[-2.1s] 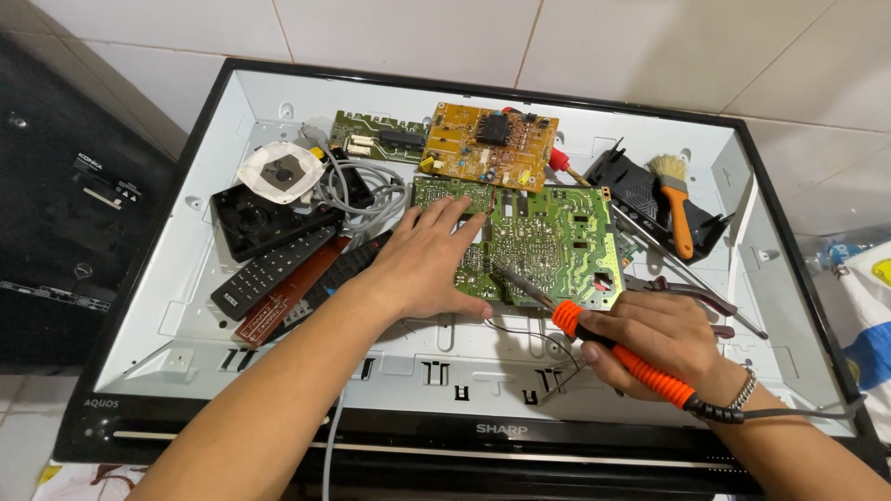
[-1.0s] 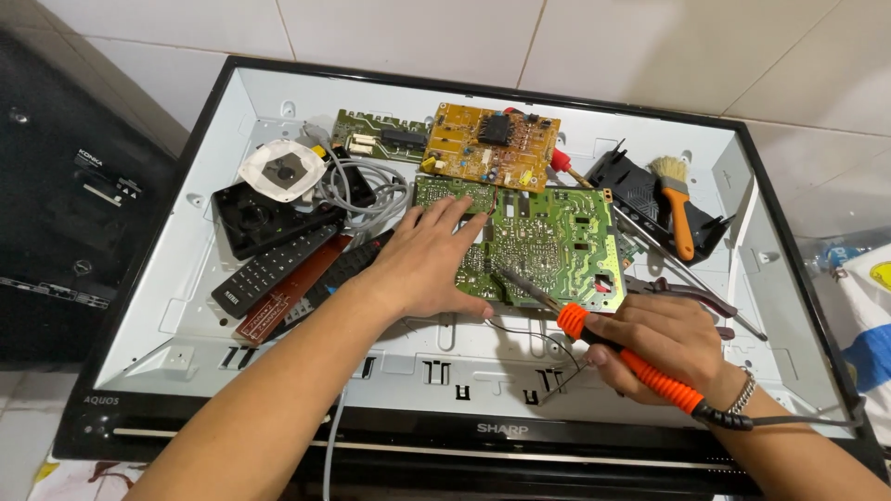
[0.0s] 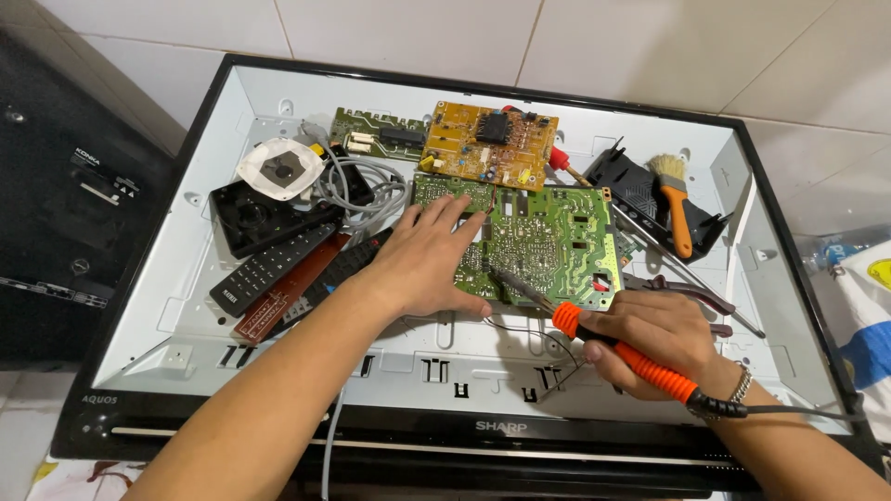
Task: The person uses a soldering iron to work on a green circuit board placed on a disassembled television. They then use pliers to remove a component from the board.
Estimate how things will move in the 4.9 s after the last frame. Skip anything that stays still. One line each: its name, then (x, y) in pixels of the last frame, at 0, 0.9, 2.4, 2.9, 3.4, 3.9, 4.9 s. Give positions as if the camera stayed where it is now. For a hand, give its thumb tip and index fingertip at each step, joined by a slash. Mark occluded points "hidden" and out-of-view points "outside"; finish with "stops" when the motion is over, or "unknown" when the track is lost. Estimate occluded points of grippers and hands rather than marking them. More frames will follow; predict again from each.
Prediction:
orange-handled soldering iron: (610, 345) (629, 323) (626, 326) (627, 326) (627, 330) (623, 337) (615, 346)
right hand: (585, 341)/(579, 333) (610, 316)/(601, 305) (609, 319)/(596, 309) (610, 319)/(596, 308) (608, 324)/(597, 312) (603, 333)/(597, 321) (595, 341)/(587, 336)

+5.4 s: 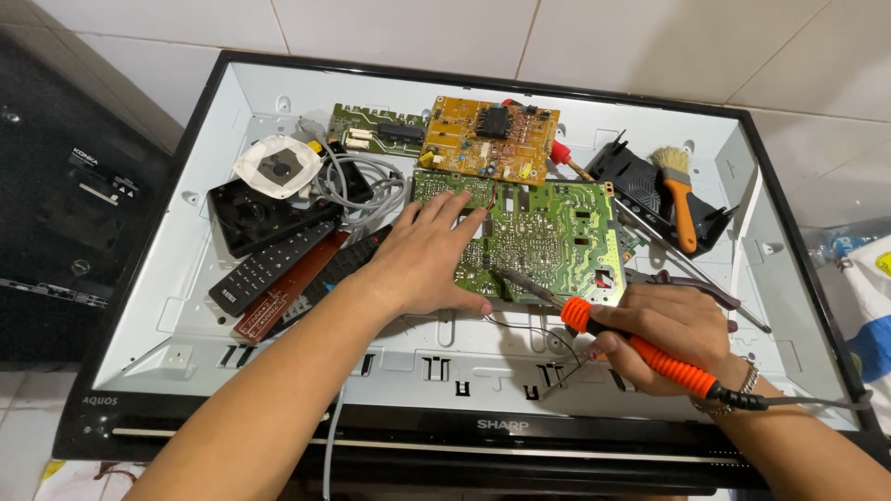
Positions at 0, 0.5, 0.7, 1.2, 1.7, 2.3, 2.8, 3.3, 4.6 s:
orange-handled soldering iron: (622, 338) (616, 342) (609, 351) (615, 357) (609, 359) (613, 355) stops
right hand: (601, 333)/(590, 324) (593, 336)/(585, 329) (586, 346)/(581, 338) (593, 351)/(587, 339) (587, 354)/(583, 344) (589, 351)/(585, 339) stops

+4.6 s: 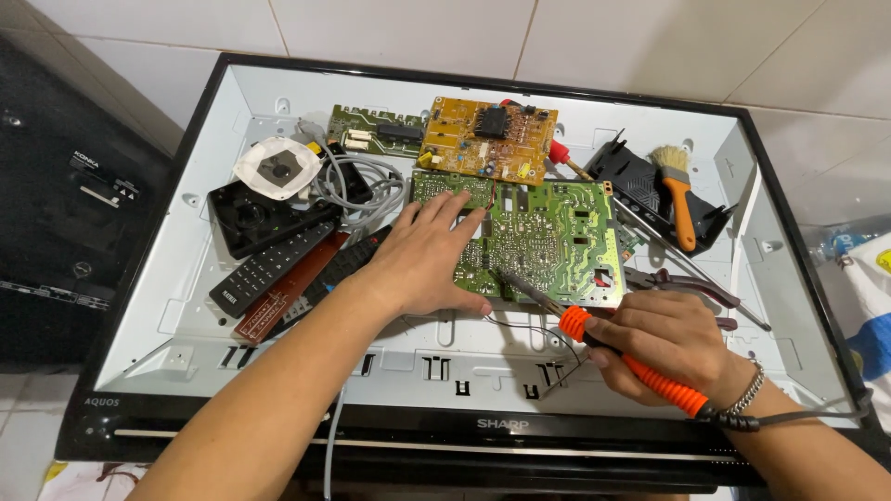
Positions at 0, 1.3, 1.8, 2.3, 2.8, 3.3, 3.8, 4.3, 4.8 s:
orange-handled soldering iron: (615, 352) (617, 337) stops
right hand: (594, 347)/(589, 338) (592, 331)/(590, 315) (587, 329)/(585, 322) (583, 332)/(581, 322) (583, 330)/(581, 323) (592, 331)/(590, 323) stops

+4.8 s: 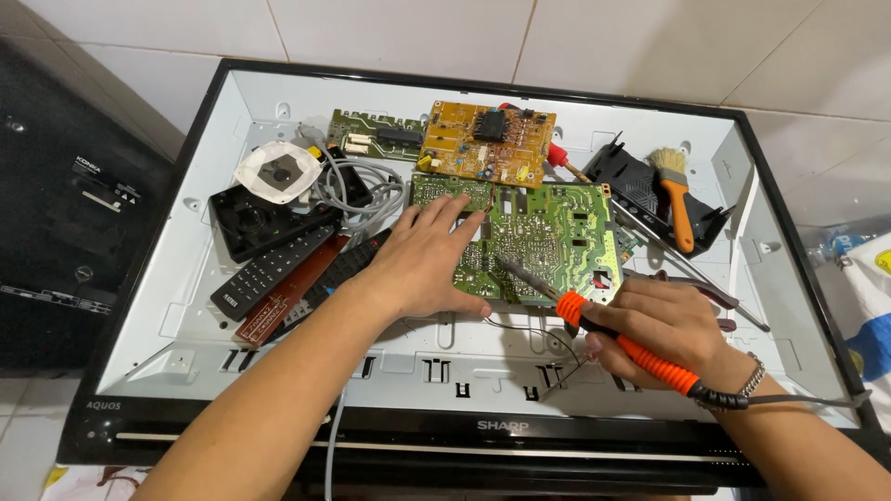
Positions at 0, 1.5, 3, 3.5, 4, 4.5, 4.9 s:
orange-handled soldering iron: (613, 335) (611, 336) (612, 336) (610, 336) (625, 330) (837, 207) (850, 208)
left hand: (487, 317)/(478, 218) (488, 318)/(478, 219) (489, 318)/(477, 218) (488, 318)/(478, 219) (487, 318)/(477, 219) (492, 321)/(477, 218) (490, 225)/(468, 147)
right hand: (588, 331)/(588, 323) (586, 333)/(586, 322) (587, 330)/(586, 320) (585, 331)/(584, 321) (598, 327)/(593, 312) (835, 183)/(846, 177) (850, 180)/(844, 175)

